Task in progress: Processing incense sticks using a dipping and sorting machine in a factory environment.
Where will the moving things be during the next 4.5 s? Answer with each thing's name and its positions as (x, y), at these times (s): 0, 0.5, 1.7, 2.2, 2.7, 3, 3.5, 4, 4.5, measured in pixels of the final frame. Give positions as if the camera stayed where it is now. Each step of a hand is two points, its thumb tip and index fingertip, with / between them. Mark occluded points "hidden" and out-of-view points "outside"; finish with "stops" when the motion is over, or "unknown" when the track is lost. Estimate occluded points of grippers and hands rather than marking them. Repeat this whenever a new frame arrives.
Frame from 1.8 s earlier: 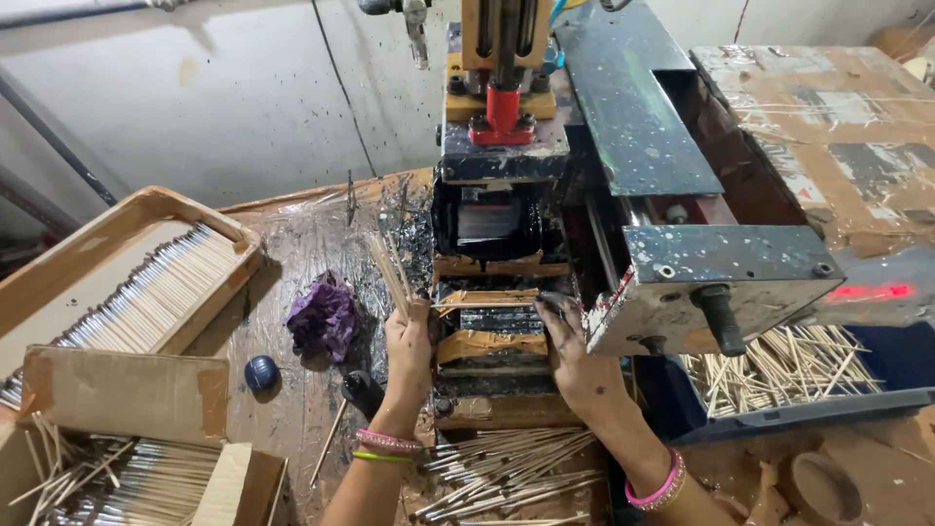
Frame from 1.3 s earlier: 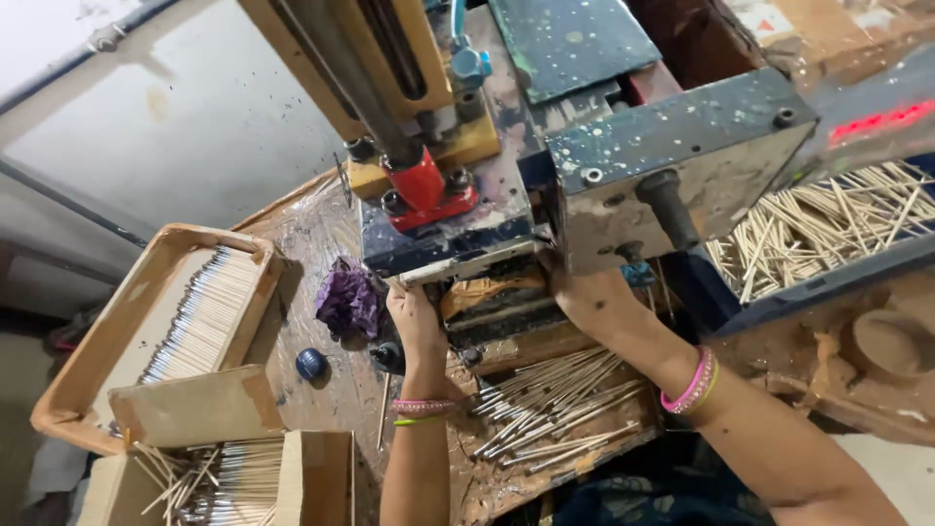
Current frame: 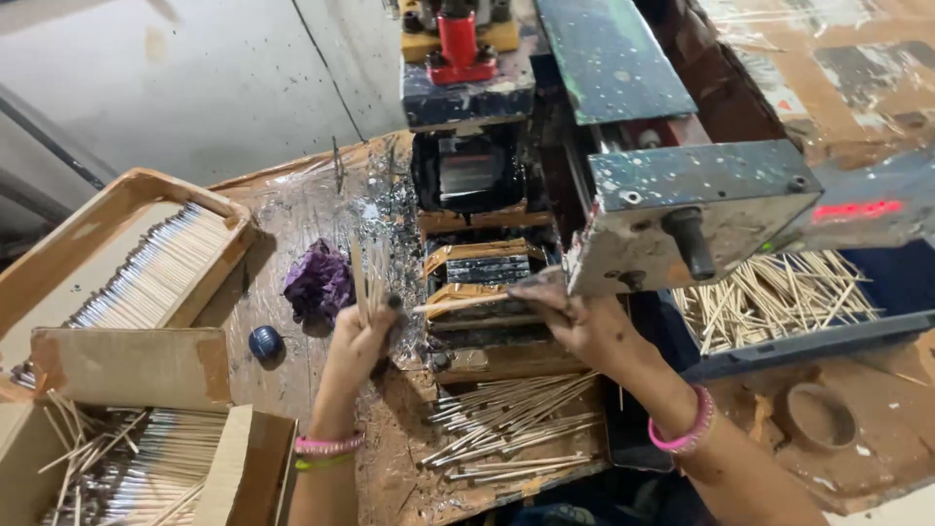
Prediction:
small bunch of wooden sticks: (368, 281) (361, 226) (403, 284) (358, 228) (386, 286) (357, 371) (397, 293) (351, 221) (344, 251)
single wooden stick: hidden hidden (482, 314) (471, 281) (460, 249) (634, 302) hidden hidden hidden
single wooden stick: hidden hidden hidden hidden hidden hidden (477, 316) (464, 280) (448, 239)
left hand: (391, 305)/(391, 333) (398, 248)/(398, 269) (417, 312)/(420, 339) (396, 245)/(394, 269) (396, 306)/(404, 325) (360, 402)/(368, 388) (404, 323)/(410, 336) (394, 244)/(391, 262) (372, 268)/(388, 271)
right hand: (536, 305)/(520, 286) (542, 267)/(528, 241) (548, 317)/(536, 301) (539, 278)/(521, 251) (537, 278)/(550, 272) (641, 324)/(642, 300) (534, 317)/(526, 304) (532, 267)/(500, 234) (534, 255)/(524, 234)

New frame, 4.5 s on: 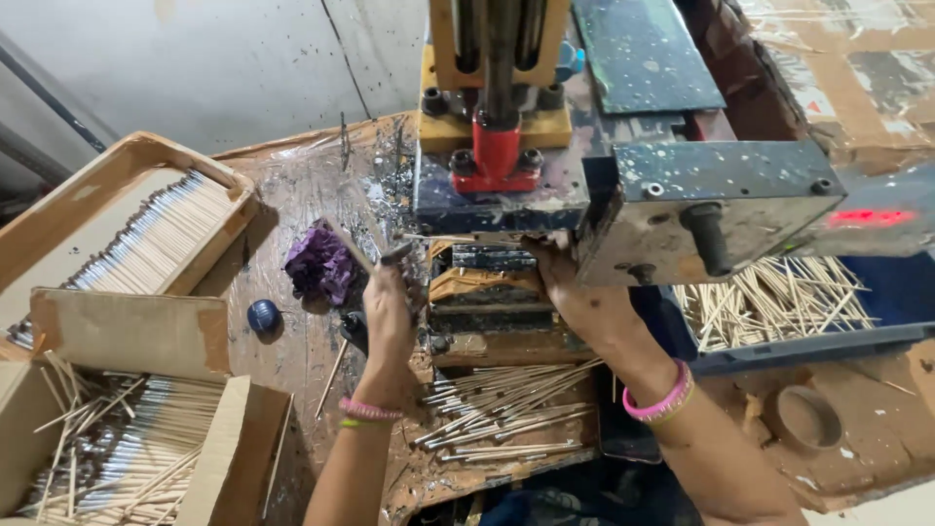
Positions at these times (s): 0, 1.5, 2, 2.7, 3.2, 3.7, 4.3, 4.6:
small bunch of wooden sticks: (365, 245) (380, 211) (366, 278) (375, 249) (390, 218) (395, 250) (527, 369) (400, 245)
single wooden stick: hidden hidden hidden (465, 280) (473, 248) (477, 240) hidden hidden
single wooden stick: hidden hidden hidden hidden hidden hidden (557, 359) (479, 279)
left hand: (392, 264)/(407, 268) (416, 240)/(411, 257) (383, 310)/(392, 298) (393, 281)/(401, 297) (419, 244)/(420, 261) (400, 267)/(412, 259) (505, 371)/(504, 377) (411, 280)/(420, 295)
right hand: (562, 263)/(554, 242) (547, 270)/(534, 245) (639, 307)/(646, 293) (544, 295)/(525, 276) (549, 274)/(526, 240) (570, 267)/(560, 244) (589, 359)/(582, 331) (554, 303)/(540, 283)

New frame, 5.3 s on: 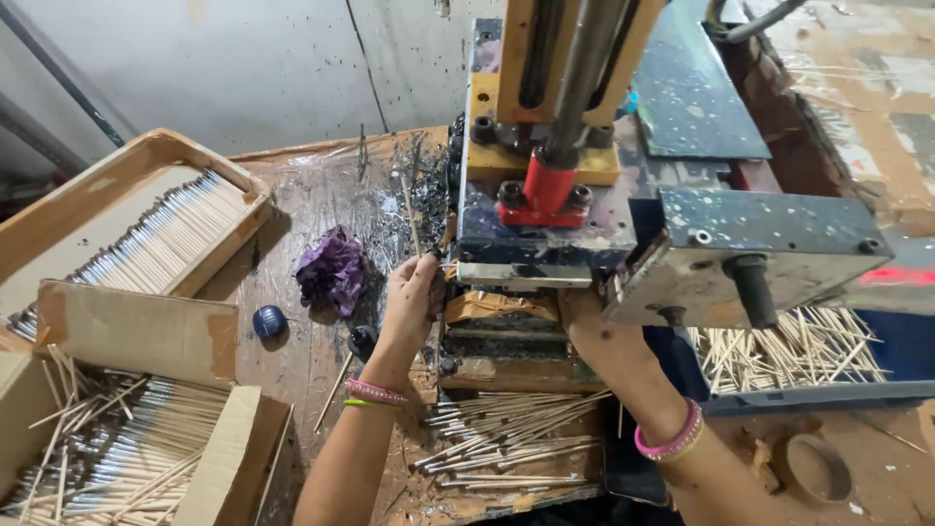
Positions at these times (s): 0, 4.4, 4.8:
left hand: (433, 257)/(432, 275) (170, 418)/(159, 425) (87, 378)/(82, 374)

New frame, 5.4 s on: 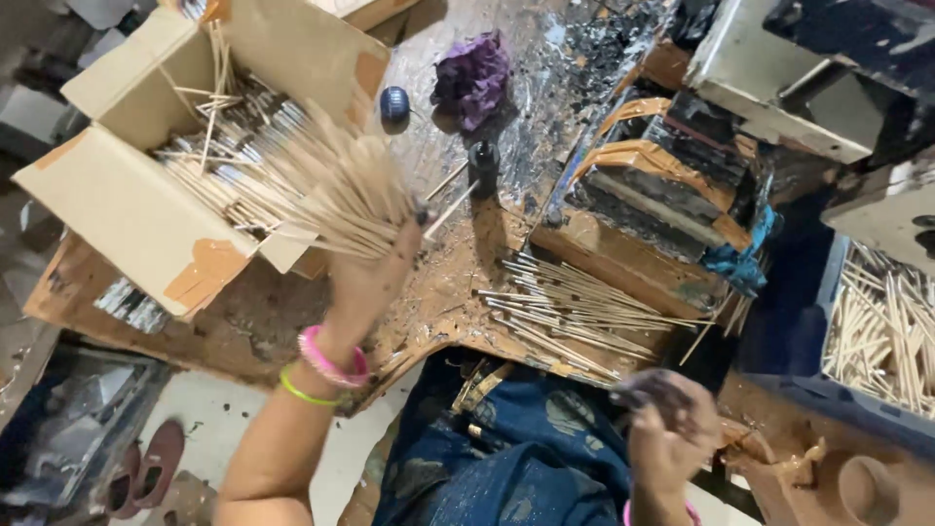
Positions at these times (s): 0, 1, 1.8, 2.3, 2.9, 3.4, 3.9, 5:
large bundle of wooden sticks: (348, 183) (495, 113) (545, 123) (609, 34) (618, 32) (607, 36) (593, 36) (620, 15)
single wooden stick: hidden (667, 223) (664, 240) (720, 132) (710, 140) hidden hidden (715, 128)
left hand: (409, 219)/(397, 199) (531, 178)/(532, 158) (568, 186)/(571, 161) (641, 99)/(640, 95) (634, 101)/(635, 99) (612, 99)/(621, 100) (607, 91)/(615, 93) (638, 86)/(638, 86)
right hand: (649, 407)/(668, 379) (702, 251)/(705, 234) (701, 257)/(714, 240) (763, 195)/(770, 154) (767, 209)/(779, 165) (764, 208)/(770, 194) (750, 213)/(756, 216) (760, 197)/(771, 157)

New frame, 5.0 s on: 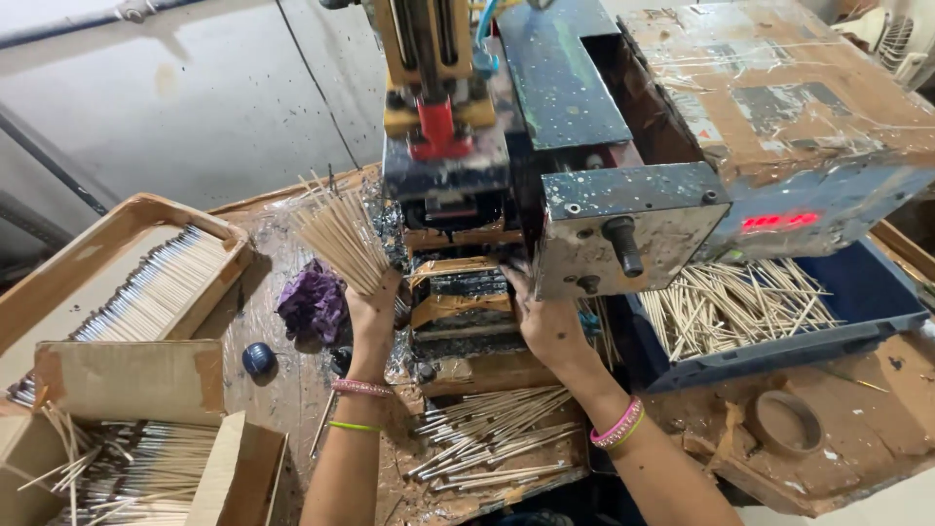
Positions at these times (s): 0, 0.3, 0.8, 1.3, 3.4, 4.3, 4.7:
large bundle of wooden sticks: (348, 244) (347, 245) (352, 248) (350, 240) hidden (304, 491) (304, 491)
roll of brown tape: (786, 422) (786, 422) (786, 422) (786, 422) (844, 438) (601, 389) (586, 281)
right hand: (521, 292)/(506, 265) (527, 293)/(522, 273) (526, 288)/(511, 266) (524, 285)/(509, 262) (836, 426)/(850, 405) (591, 415)/(619, 345) (590, 266)/(589, 270)

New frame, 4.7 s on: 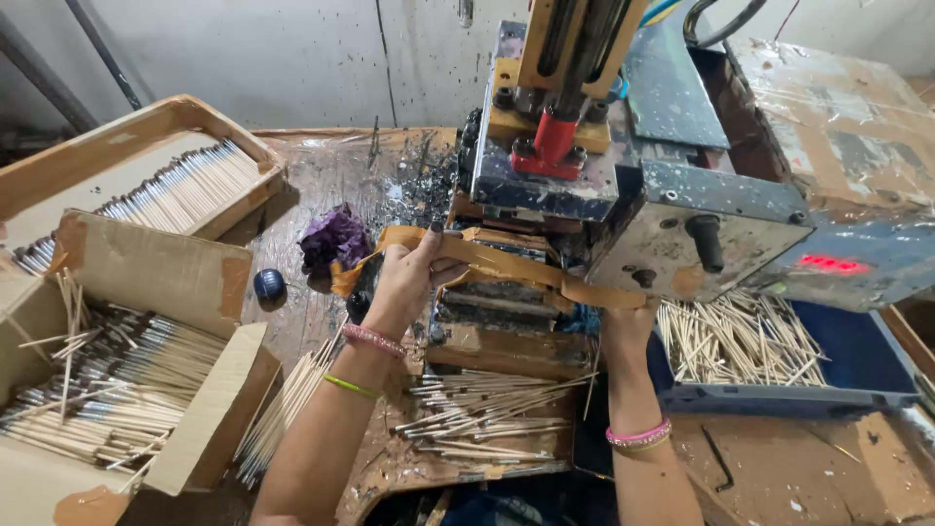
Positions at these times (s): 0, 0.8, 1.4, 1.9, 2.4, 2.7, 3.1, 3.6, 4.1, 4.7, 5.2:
large bundle of wooden sticks: (289, 409) (289, 409) (289, 409) (320, 389) (316, 415) (309, 442) (326, 443) (309, 370) (293, 389) (258, 474) hidden
roll of brown tape: (606, 294) (640, 352) (682, 424) (740, 450) (776, 466) stops
left hand: (434, 233)/(453, 242) (471, 193)/(495, 202) (367, 424)/(377, 377) (333, 421)/(284, 386) (314, 439)/(304, 415) (341, 444)/(314, 410) (357, 444)/(349, 433) (335, 365)/(332, 358) (317, 385)/(307, 379) (312, 450)/(298, 441) unknown
right hand: (614, 280)/(611, 283) (648, 249)/(639, 235) (639, 375)/(626, 366) (813, 490)/(815, 468) (454, 448)/(438, 427) (334, 460)/(325, 400) (353, 404)/(342, 387) (372, 441)/(348, 428) (369, 381)/(342, 357) (314, 421)/(312, 411) (526, 395)/(531, 368)

